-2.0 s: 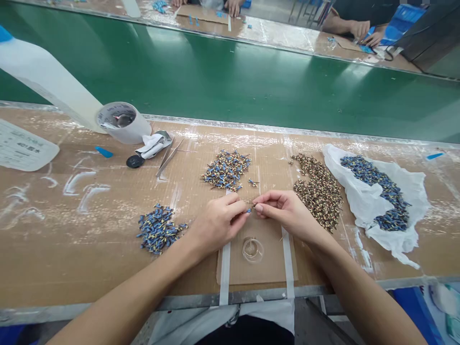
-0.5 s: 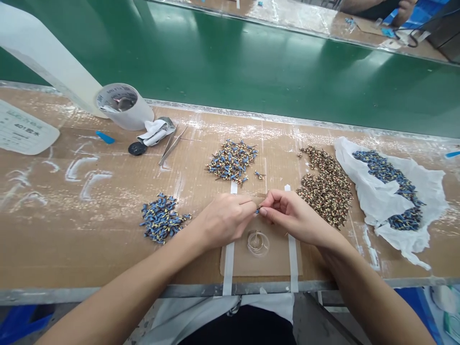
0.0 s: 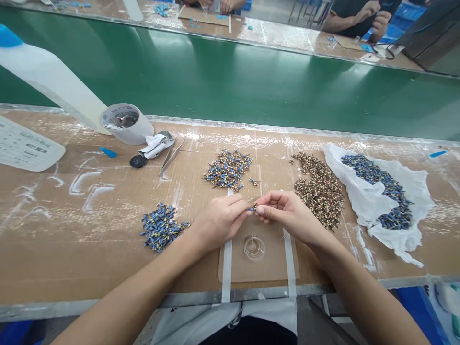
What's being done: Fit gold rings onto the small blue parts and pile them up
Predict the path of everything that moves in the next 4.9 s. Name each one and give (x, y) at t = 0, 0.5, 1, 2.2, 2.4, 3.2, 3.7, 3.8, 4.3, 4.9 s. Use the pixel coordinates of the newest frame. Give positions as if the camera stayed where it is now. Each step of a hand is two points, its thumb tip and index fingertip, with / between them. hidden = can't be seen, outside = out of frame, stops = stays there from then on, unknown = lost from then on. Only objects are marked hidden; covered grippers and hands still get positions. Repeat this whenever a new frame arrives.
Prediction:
small blue part: (252, 209) (250, 207) (251, 209) (253, 208) (254, 206) (243, 196) hidden hidden hidden hidden
small gold ring: (254, 205) (254, 203) (253, 205) (254, 205) (254, 204) (246, 193) hidden hidden hidden hidden
left hand: (248, 211)/(246, 217) (247, 211)/(246, 214) (250, 213)/(251, 218) (253, 211)/(244, 224) (253, 210)/(245, 224) (248, 198)/(244, 214) (192, 187)/(192, 191) (176, 203)/(174, 205) (170, 208)/(163, 213) (234, 200)/(232, 199)
right hand: (255, 212)/(256, 210) (256, 205)/(260, 219) (254, 206)/(262, 220) (255, 203)/(266, 217) (254, 203)/(265, 216) (258, 197)/(257, 216) (253, 204)/(258, 220) (252, 206)/(261, 221) (254, 206)/(259, 220) (296, 177)/(295, 187)

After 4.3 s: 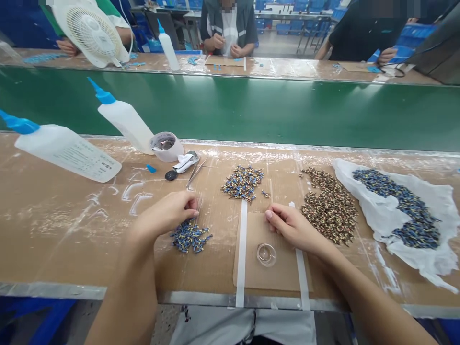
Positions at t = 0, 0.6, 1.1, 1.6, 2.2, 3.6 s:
small blue part: hidden (246, 205) (260, 216) (262, 216) stops
short wooden glue stick: (264, 249) (264, 249) (263, 246) (268, 244) (271, 212) (269, 215)
left hand: (196, 212)/(190, 216) (249, 207)/(246, 206) (261, 217)/(264, 217) (263, 218)/(266, 218) (266, 223)/(268, 221) (267, 224)/(267, 225)
right hand: (266, 213)/(271, 226) (304, 188)/(304, 197) (262, 247)/(267, 247) (270, 233)/(274, 237) (279, 208)/(280, 210) (278, 213)/(280, 216)

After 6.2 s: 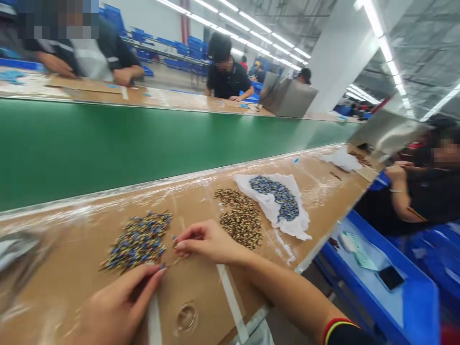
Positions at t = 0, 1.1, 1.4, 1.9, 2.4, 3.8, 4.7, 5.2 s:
small blue part: hidden (169, 277) (168, 279) (171, 291) (169, 291) (176, 290) (178, 284) (175, 284)
small gold ring: (175, 243) (170, 271) (169, 273) (171, 285) (167, 285) (176, 284) (179, 277) (176, 280)
right hand: (176, 251)/(177, 245) (171, 275)/(174, 273) (172, 278)/(175, 277) (171, 292)/(180, 289) (166, 294)/(178, 289) (174, 287)/(187, 300) (176, 277)/(195, 290) (173, 279)/(189, 295)

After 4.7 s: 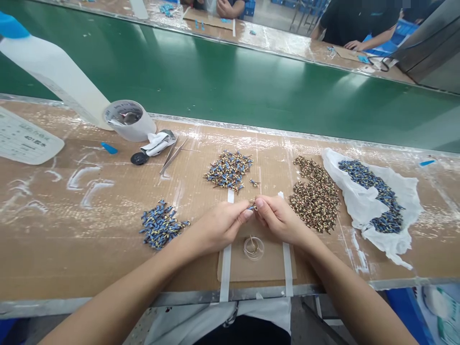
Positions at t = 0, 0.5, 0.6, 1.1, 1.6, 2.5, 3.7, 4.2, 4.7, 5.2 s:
small blue part: hidden hidden hidden hidden hidden hidden (233, 198) (244, 207) (245, 209) (248, 212)
left hand: (251, 213)/(250, 221) (252, 211)/(246, 226) (252, 212)/(243, 226) (252, 214)/(242, 228) (234, 169)/(221, 186) (192, 227)/(183, 228) (234, 206)/(236, 201) (246, 207)/(246, 209) (246, 209)/(250, 213) (249, 213)/(253, 216)
right hand: (255, 202)/(263, 221) (253, 202)/(258, 221) (252, 203)/(256, 221) (249, 206)/(256, 222) (284, 178)/(277, 196) (267, 190)/(269, 205) (250, 248)/(253, 246) (254, 247)/(256, 246) (251, 246)/(255, 247) (258, 233)/(262, 236)

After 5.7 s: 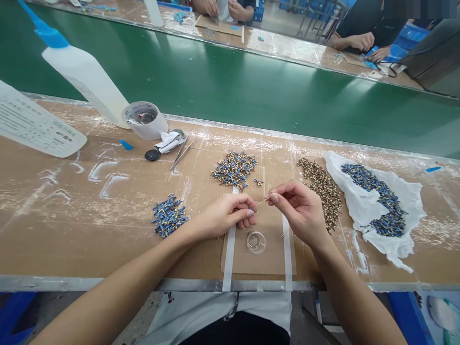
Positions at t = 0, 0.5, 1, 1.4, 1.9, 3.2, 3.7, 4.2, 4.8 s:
small gold ring: hidden hidden hidden hidden hidden hidden hidden (285, 183) (272, 187)
short wooden glue stick: (262, 201) (259, 203) (257, 205) (258, 205) (258, 207) (255, 236) stops
right hand: (272, 196)/(274, 197) (266, 199)/(268, 201) (264, 202)/(265, 204) (264, 204)/(264, 206) (264, 207)/(265, 210) (302, 185)/(299, 187) (298, 183)/(292, 184) (291, 185)/(286, 183) (275, 191)/(273, 187)

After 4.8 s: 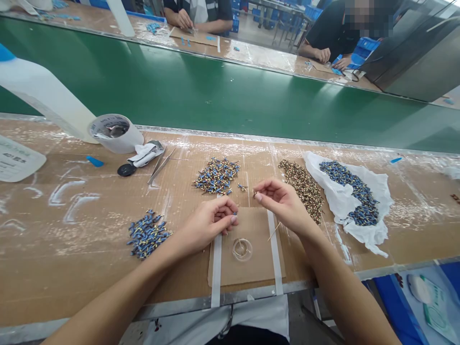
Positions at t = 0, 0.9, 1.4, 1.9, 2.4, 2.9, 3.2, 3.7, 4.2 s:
small blue part: (236, 217) (235, 210) (233, 214) (231, 214) (234, 206) (235, 208) (235, 209) (236, 210) (239, 207)
small gold ring: (254, 194) (237, 206) (236, 210) (233, 209) (237, 202) (237, 204) (237, 206) (237, 206) (240, 203)
left hand: (239, 219)/(237, 217) (232, 214)/(231, 218) (231, 217)/(229, 224) (231, 218)/(228, 225) (234, 210)/(234, 216) (233, 212)/(226, 225) (234, 214)/(229, 225) (234, 218)/(226, 230) (237, 211)/(230, 224)
right hand: (257, 197)/(255, 193) (239, 210)/(237, 208) (237, 215)/(237, 216) (233, 214)/(238, 215) (238, 205)/(237, 204) (239, 205)/(240, 218) (239, 206)/(244, 222) (236, 212)/(244, 224) (241, 202)/(247, 218)

